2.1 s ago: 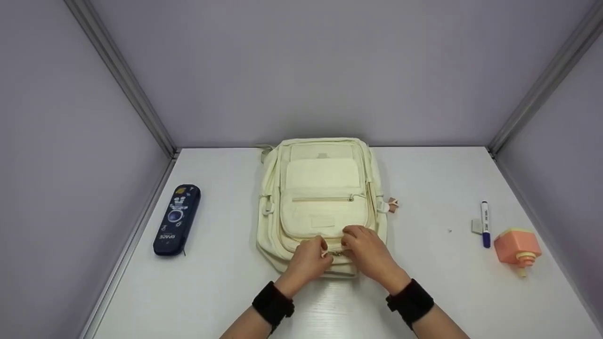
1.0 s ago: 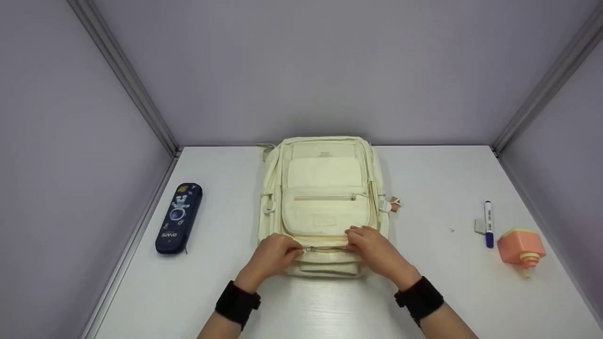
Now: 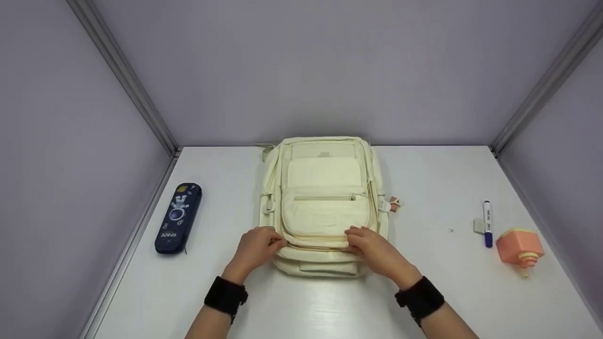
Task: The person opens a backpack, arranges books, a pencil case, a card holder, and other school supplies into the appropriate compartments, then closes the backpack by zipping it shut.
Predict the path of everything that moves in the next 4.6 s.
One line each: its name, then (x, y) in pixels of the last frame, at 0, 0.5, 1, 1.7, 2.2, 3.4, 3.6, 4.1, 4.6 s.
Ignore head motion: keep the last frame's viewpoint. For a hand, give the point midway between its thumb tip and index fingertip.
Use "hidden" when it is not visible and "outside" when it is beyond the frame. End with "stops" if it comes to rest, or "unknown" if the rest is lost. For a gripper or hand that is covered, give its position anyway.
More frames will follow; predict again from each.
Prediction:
left hand: (287, 241) (281, 237) (267, 220) (269, 195) (270, 191) (316, 232) (314, 230) (314, 223) (309, 196)
right hand: (350, 249) (352, 248) (354, 250) (359, 250) (359, 250) (350, 230) (350, 229) (353, 222) (360, 203)

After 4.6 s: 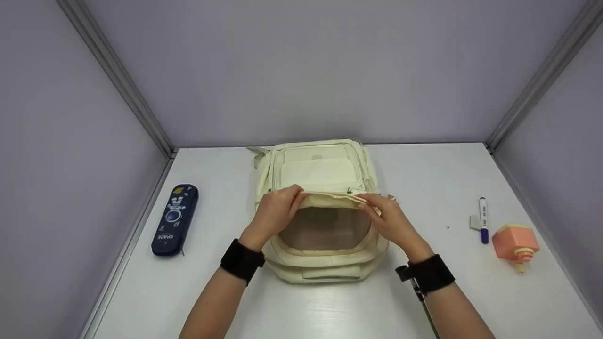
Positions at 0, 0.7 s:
left hand: (306, 195) (297, 163)
right hand: (357, 201) (357, 179)

